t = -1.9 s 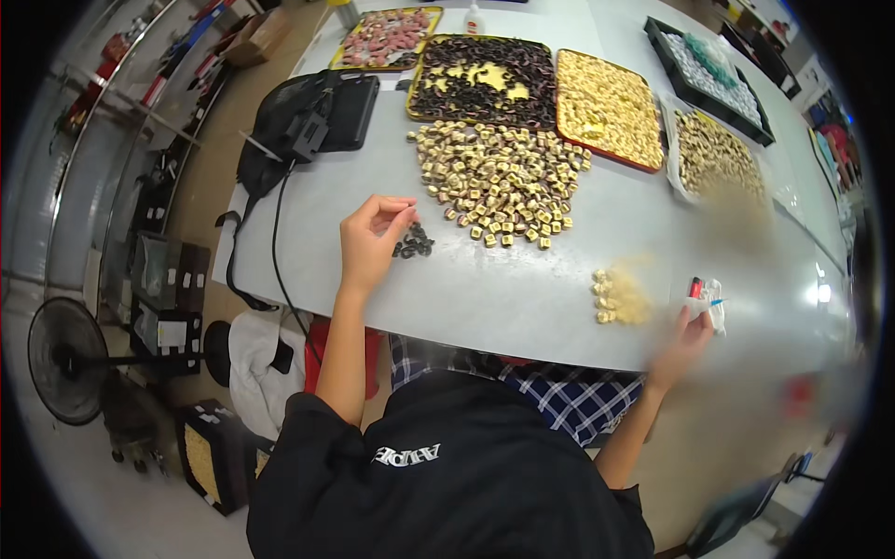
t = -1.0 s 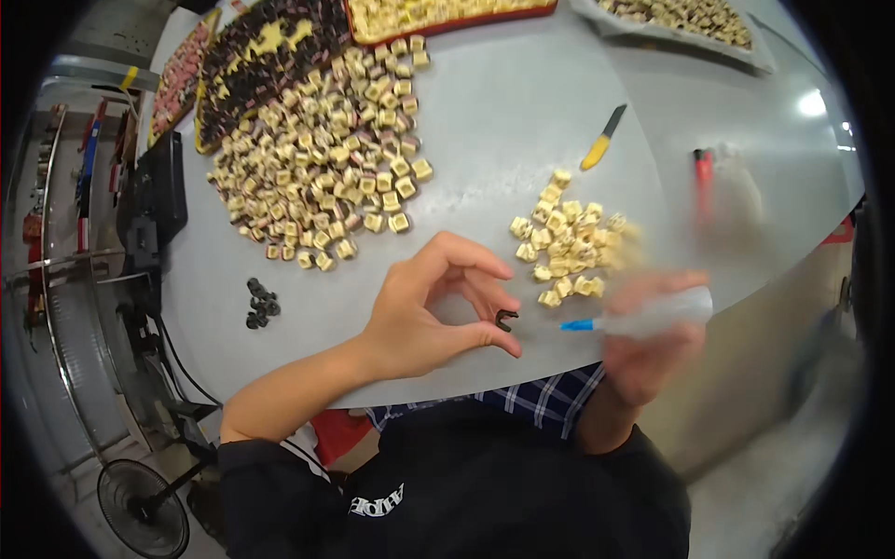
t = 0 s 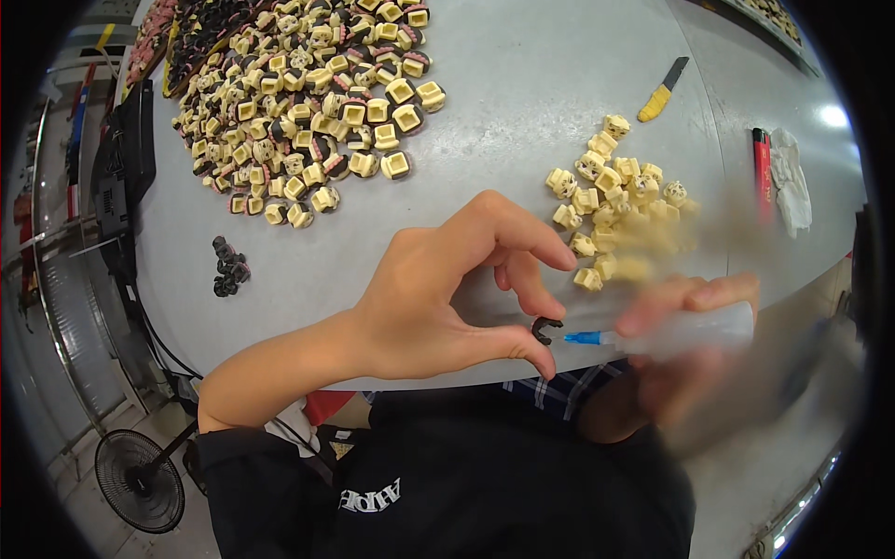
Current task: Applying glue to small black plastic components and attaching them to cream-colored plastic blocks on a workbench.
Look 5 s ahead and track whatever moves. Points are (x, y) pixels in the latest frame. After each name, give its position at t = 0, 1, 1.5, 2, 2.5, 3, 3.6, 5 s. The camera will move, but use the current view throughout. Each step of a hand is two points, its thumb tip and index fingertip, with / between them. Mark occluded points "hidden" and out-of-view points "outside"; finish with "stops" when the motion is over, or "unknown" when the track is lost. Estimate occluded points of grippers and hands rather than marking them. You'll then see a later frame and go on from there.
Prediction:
glue bottle with blue nozzle: (689, 333) (688, 331) (694, 332) (689, 330) (692, 324) (784, 244) (739, 185) (739, 185)
black C-shaped plastic piece: (544, 330) (543, 330) (543, 330) (544, 329) (540, 327) (534, 312) (541, 301) (533, 322)
cream plastic block: hidden hidden hidden hidden hidden (671, 258) (693, 256) (558, 341)
left hand: (542, 369)/(552, 257) (540, 370)/(550, 258) (545, 372)/(554, 255) (546, 369)/(556, 258) (543, 372)/(549, 249) (543, 355)/(542, 238) (548, 342)/(548, 233) (539, 375)/(520, 257)

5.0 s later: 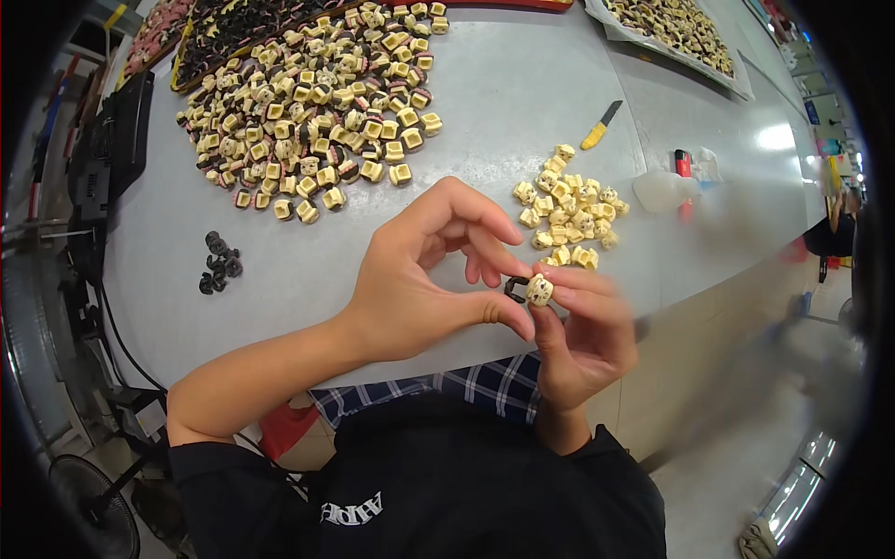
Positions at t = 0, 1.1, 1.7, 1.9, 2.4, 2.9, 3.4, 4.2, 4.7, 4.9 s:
black C-shaped plastic piece: (515, 288) (515, 282) (527, 265) (522, 257) (518, 277) (503, 226) hidden hidden hidden hidden
cream plastic block: (540, 289) (535, 286) (528, 275) (522, 269) (524, 286) (509, 238) (468, 172) hidden hidden hidden
left hand: (522, 337)/(503, 236) (525, 323)/(498, 216) (522, 295)/(525, 242) (522, 294)/(502, 231) (519, 296)/(474, 253) (507, 250)/(496, 200) (473, 174)/(449, 145) (451, 127)/(445, 106) (475, 150)/(462, 125) (395, 90)/(381, 71)
right hand: (523, 305)/(561, 288) (515, 305)/(555, 287) (528, 299)/(550, 286) (532, 292)/(555, 282) (559, 302)/(585, 294) (561, 301)/(577, 293) (550, 278)/(560, 273) (519, 269)/(517, 262) (535, 284)/(523, 279) (526, 293)/(515, 288)

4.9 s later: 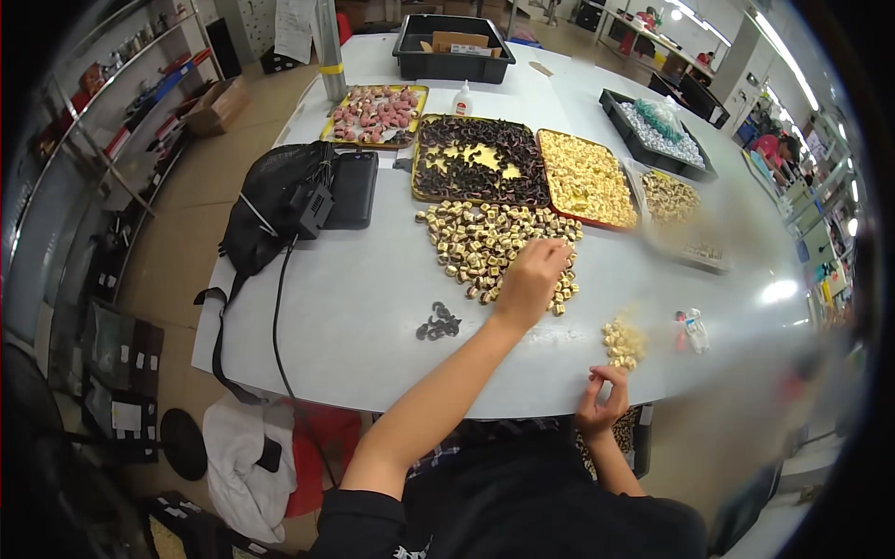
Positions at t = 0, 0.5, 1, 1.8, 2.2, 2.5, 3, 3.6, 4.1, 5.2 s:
left hand: (569, 267)/(567, 257) (557, 258)/(551, 256) (562, 259)/(561, 256) (468, 449)/(463, 434) (391, 435)/(392, 435) (363, 430)/(366, 428) (313, 427)/(303, 429) (267, 440)/(258, 465) (296, 449)/(275, 461) (297, 444)/(286, 477)
right hand: (602, 376)/(599, 370) (601, 390)/(602, 383) (600, 398)/(604, 391) (594, 425)/(603, 411) (599, 433)/(607, 412) (599, 431)/(608, 410) (599, 430)/(605, 409) (612, 427)/(616, 402) stops

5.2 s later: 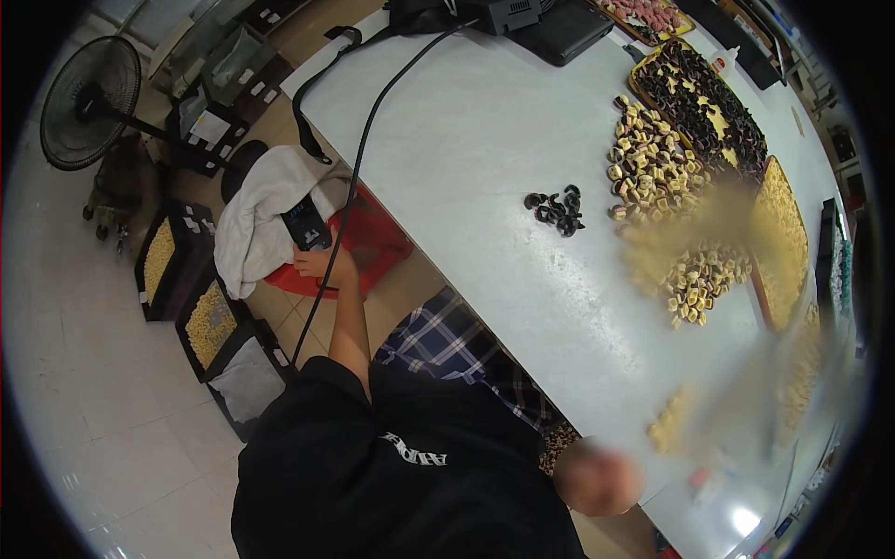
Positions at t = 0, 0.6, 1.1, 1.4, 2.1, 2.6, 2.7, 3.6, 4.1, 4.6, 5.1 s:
black smartphone: (306, 225) (308, 226) (295, 210) (297, 209) (300, 217) stops
white cloth garment: (256, 217) (256, 217) (256, 217) (256, 217) (249, 216) (264, 212) (266, 215) (279, 238) stops
black C-shaped plastic piece: hidden hidden hidden hidden hidden hidden hidden (536, 204) (556, 222) (642, 435) (627, 412)
left hand: (331, 227)/(296, 248) (331, 230)/(300, 245) (309, 202)/(281, 215) (318, 206)/(283, 216) (285, 208)/(277, 199) (308, 224)/(302, 214) (327, 227)/(321, 218) (528, 212)/(543, 190) (554, 242)/(569, 219) (634, 442)/(652, 432) (622, 420)/(640, 405)
right hand: (592, 491)/(623, 473) (594, 493)/(624, 474) (592, 493)/(623, 472) (590, 494)/(622, 473) (592, 492)/(619, 474) (591, 492)/(617, 475) (587, 492)/(615, 474) (585, 491)/(606, 477) (621, 500)/(637, 493) (700, 465)/(722, 471) (697, 475)/(703, 456)

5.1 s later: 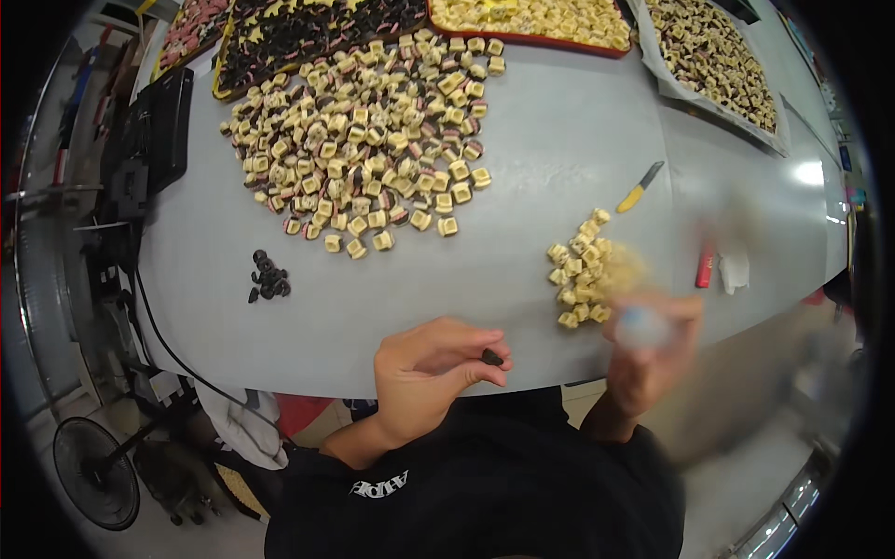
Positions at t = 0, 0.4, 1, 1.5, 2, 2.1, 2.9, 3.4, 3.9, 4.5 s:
glue bottle with blue nozzle: (640, 326) (628, 364) (621, 369) (620, 366) (623, 363) (624, 365) (632, 356) (707, 271) (699, 286) (701, 300)
black C-shaped plastic piece: (492, 358) (504, 378) (507, 384) (507, 387) (505, 384) (507, 384) (504, 376) (497, 365) (503, 357) (502, 365)
left hand: (501, 364)/(498, 342) (506, 380)/(502, 357) (517, 398)/(506, 361) (514, 403)/(507, 362) (515, 402)/(507, 360) (516, 401)/(505, 361) (512, 387)/(504, 350) (494, 366)/(501, 348) (499, 360)/(505, 344) (501, 366)/(505, 352)
right hand: (652, 356)/(661, 300) (667, 387)/(642, 331) (649, 390)/(627, 336) (648, 389)/(627, 339) (653, 382)/(632, 333) (653, 383)/(633, 332) (662, 372)/(645, 326) (696, 277)/(725, 268) (702, 292)/(729, 291) (622, 314)/(639, 299)

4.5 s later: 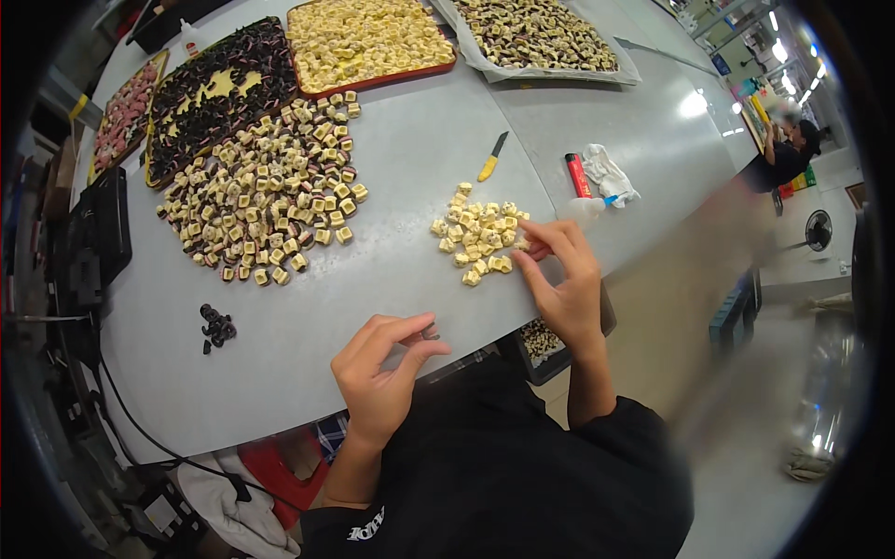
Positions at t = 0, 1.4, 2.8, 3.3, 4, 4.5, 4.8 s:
cream plastic block: (522, 245) (445, 346) hidden hidden hidden hidden hidden
yellow-handled knife: (492, 158) (492, 158) (497, 146) (455, 178) (395, 331) (404, 359) (403, 358)
left hand: (431, 336)/(427, 318) (448, 352)/(429, 316) (297, 325)/(347, 278) (274, 353)/(358, 283) (294, 400)/(364, 288) (381, 443)/(346, 298) (366, 454)/(340, 298)
right hand: (522, 258)/(527, 236) (449, 348)/(429, 305) (495, 155)/(511, 150) (453, 201)/(447, 207) (378, 325)/(394, 311) (381, 355)/(406, 339) (381, 358)/(401, 345)

